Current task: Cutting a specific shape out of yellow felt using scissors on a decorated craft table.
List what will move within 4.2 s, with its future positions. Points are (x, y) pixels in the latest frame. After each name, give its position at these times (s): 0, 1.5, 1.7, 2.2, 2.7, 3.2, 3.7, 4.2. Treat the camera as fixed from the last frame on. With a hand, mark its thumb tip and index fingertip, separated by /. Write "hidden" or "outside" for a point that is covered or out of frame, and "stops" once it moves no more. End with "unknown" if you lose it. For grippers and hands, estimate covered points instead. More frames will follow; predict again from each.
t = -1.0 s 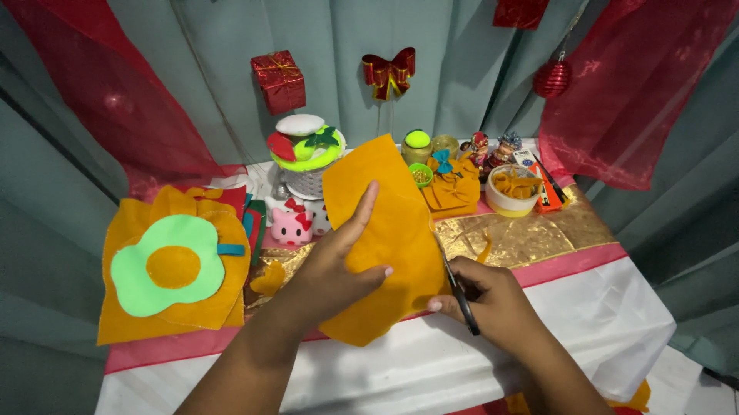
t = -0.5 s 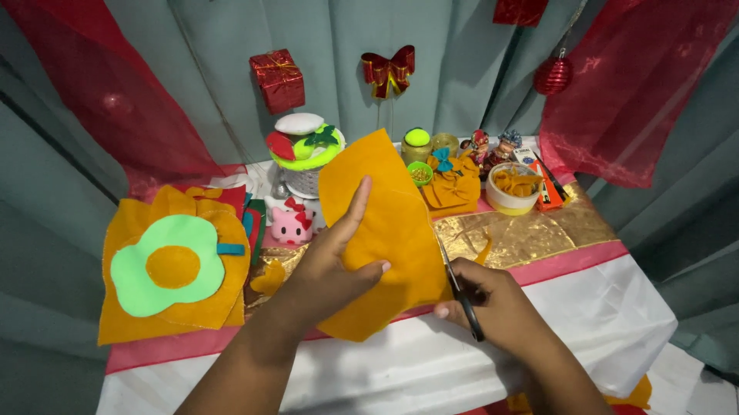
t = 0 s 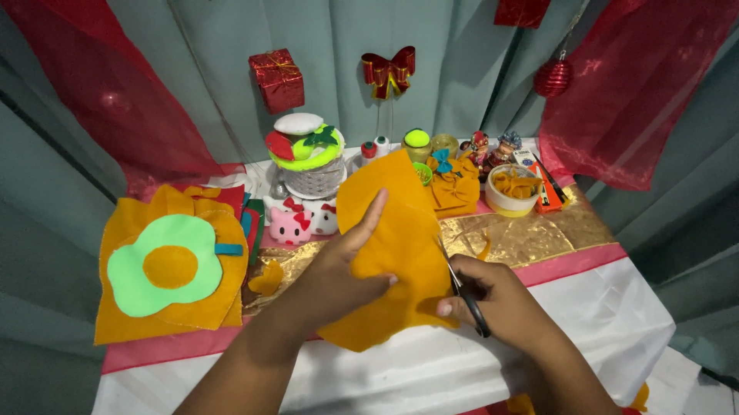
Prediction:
large yellow felt sheet: (393, 254) (401, 255) (401, 253) (404, 255) (407, 257) (410, 260) (402, 291) (393, 297)
black-handled scissors: (460, 288) (457, 272) (456, 268) (459, 268) (458, 257) (484, 262) (466, 252) (449, 257)
left hand: (392, 276)/(386, 185) (398, 281)/(398, 193) (396, 280)/(398, 192) (397, 281)/(400, 198) (398, 284)/(402, 201) (402, 287)/(408, 207) (387, 256)/(374, 189) (373, 248)/(384, 204)
right hand: (434, 303)/(432, 283) (425, 285)/(431, 268) (424, 283)/(433, 269) (429, 282)/(438, 270) (426, 275)/(458, 275) (456, 271)/(461, 255) (426, 269)/(443, 243) (414, 260)/(432, 224)

